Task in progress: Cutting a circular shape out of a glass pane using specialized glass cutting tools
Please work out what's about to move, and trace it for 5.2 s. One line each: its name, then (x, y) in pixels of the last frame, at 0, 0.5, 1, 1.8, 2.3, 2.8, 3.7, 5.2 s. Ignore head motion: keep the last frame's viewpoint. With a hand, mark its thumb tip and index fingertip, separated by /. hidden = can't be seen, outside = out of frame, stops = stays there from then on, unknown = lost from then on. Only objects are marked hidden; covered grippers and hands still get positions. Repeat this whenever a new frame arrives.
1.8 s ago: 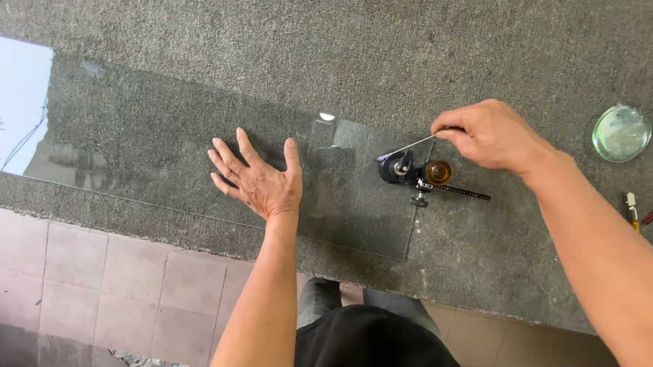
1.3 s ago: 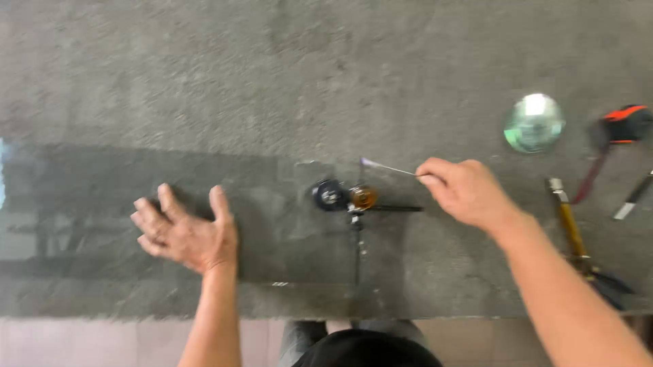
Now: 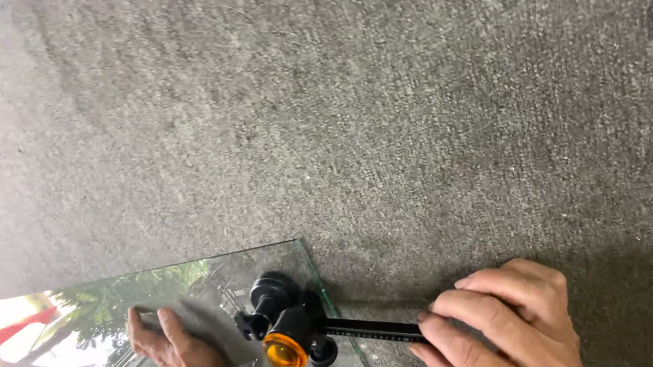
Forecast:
circle glass cutter with suction cup and orange knob: (291, 328) (303, 323) (294, 340) outside outside (248, 284) (285, 331) (311, 295)
left hand: (163, 314)/(127, 312) (138, 332)/(98, 326) (125, 355)/(73, 356) (76, 352)/(34, 350) (58, 365)/(26, 355) (62, 364)/(25, 355) (70, 358)/(26, 354) (298, 308)/(266, 272)
right hand: (406, 331)/(423, 322) (423, 319)/(430, 318) outside outside (261, 355)/(181, 304) (257, 238)/(211, 152) (312, 319)/(395, 295) (251, 310)/(255, 285)

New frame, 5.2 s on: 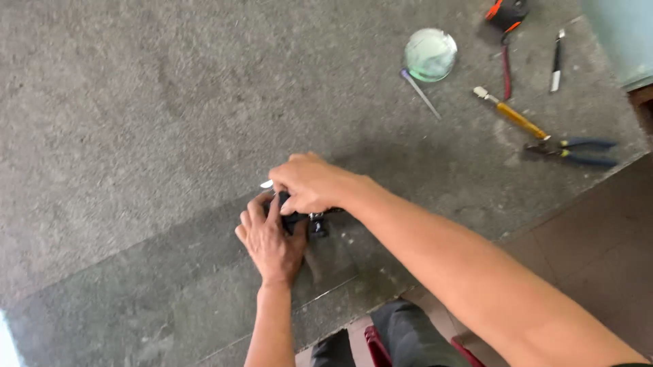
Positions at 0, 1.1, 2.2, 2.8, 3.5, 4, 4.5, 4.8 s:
circle glass cutter with suction cup and orange knob: (311, 214) (264, 302) (210, 284) (331, 267) (339, 254) stops
yellow-handled pen glass cutter: (515, 116) (509, 135) (372, 184) (411, 165) stops
left hand: (304, 226)/(283, 197) (281, 315)/(266, 314) (229, 294)/(218, 290) (324, 291)/(318, 274) (326, 277)/(296, 246) (326, 272)/(303, 250) (319, 272)/(303, 249) (319, 273)/(300, 250)
right hand: (281, 212)/(282, 194) (510, 134)/(516, 128) (388, 204)/(384, 194) (366, 234)/(354, 234) (371, 228)/(382, 207) (377, 230)/(381, 216) (378, 229)/(378, 215) (381, 222)/(387, 207)

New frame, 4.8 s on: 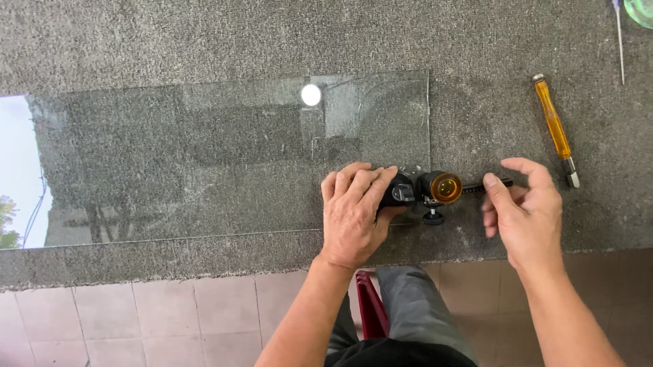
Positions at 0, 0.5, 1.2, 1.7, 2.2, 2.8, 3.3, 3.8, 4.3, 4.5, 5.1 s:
circle glass cutter with suction cup and orange knob: (431, 191) (431, 193) (423, 200) (360, 236) (431, 192) (415, 185) (415, 191) (432, 193) (431, 182) (425, 170) (412, 158)
left hand: (399, 203)/(393, 168) (405, 203)/(395, 169) (369, 199)/(367, 186) (275, 251)/(282, 246) (405, 189)/(397, 168) (405, 194)/(401, 160) (406, 202)/(401, 162) (366, 192)/(334, 147) (241, 126)/(184, 110) (246, 122)/(185, 108) (249, 123)/(183, 109)
right hand: (493, 178)/(507, 164) (446, 199)/(469, 167) (485, 197)/(501, 176) (467, 220)/(485, 212) (492, 206)/(507, 186) (406, 193)/(416, 179) (401, 174)/(425, 185) (484, 151)/(494, 147) (507, 159)/(505, 174) (486, 98)/(485, 124) (407, 78)/(414, 91)

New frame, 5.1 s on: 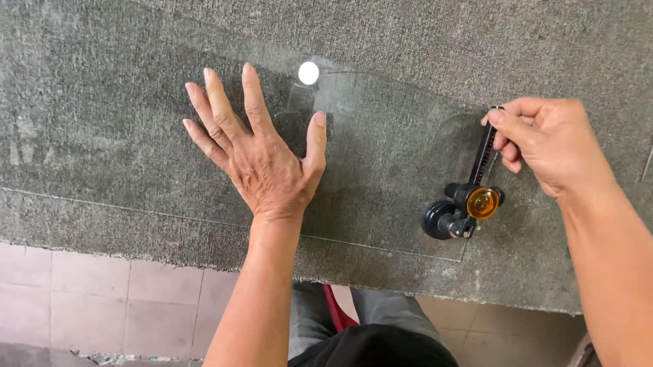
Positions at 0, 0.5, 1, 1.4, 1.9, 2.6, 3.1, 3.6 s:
circle glass cutter with suction cup and orange knob: (469, 201) (466, 205) (471, 204) (480, 210) (445, 244) (436, 218) (427, 222) (453, 192)
left hand: (320, 113)/(247, 71) (323, 116)/(250, 72) (324, 116)/(250, 73) (326, 116)/(250, 72) (329, 116)/(257, 71) (308, 125)/(227, 76) (289, 127)/(212, 81) (297, 125)/(215, 77)
right hand: (487, 117)/(490, 134) (475, 118)/(488, 128) (496, 120)/(509, 135) (529, 151)/(545, 145) (478, 293)/(475, 299) (362, 206)/(337, 245) (399, 221)/(404, 163) (438, 178)/(491, 111)

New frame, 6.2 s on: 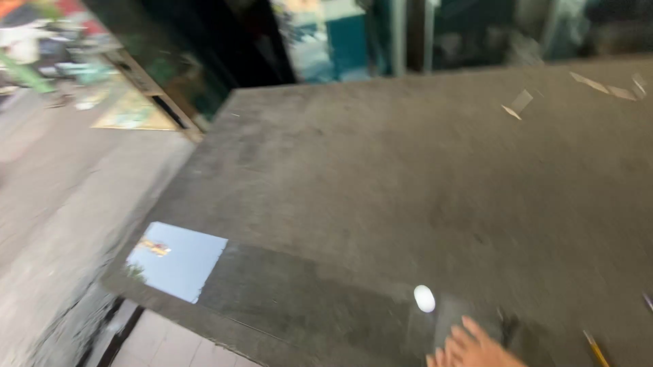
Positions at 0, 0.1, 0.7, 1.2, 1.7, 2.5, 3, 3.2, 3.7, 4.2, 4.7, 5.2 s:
circle glass cutter with suction cup and orange knob: hidden hidden (314, 175) (298, 179) stops
yellow-handled pen glass cutter: (598, 352) (598, 352) (472, 234) (424, 277) (343, 316) (338, 279) (308, 243) (299, 237) (289, 231) (281, 231) (283, 231) (285, 236)
left hand: (446, 318)/(441, 304) (415, 310)/(411, 296) (311, 190)/(301, 184) (289, 208)/(261, 190) (266, 260)/(235, 245) stops
right hand: (449, 355)/(437, 337) (421, 322)/(416, 304) (467, 263)/(478, 265) (462, 284)/(470, 295) (399, 332)/(405, 332) (379, 290)/(376, 291) (349, 248)/(348, 249) (343, 242)/(344, 241) (337, 235)/(338, 235) (334, 237)/(334, 238) (331, 230)/(336, 239) (336, 232)/(341, 239)

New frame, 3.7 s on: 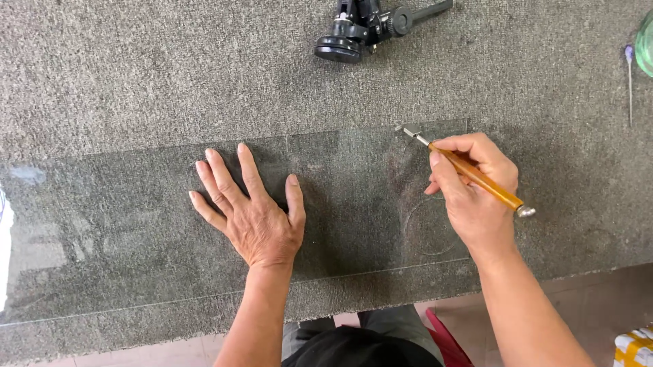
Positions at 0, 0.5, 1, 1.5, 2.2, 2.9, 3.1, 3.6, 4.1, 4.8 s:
yellow-handled pen glass cutter: (471, 173) (456, 171) (451, 169) (438, 177) (438, 226) (474, 308) (482, 315) (487, 276) (556, 261) (509, 227)
right hand: (436, 154)/(436, 152) (427, 155)/(427, 157) (426, 144)/(432, 158) (426, 146)/(435, 159) (424, 169)/(435, 186) (444, 233)/(452, 248) (442, 243)/(447, 256) (428, 210)/(433, 223) (436, 221)/(441, 232) (457, 236)/(455, 233)

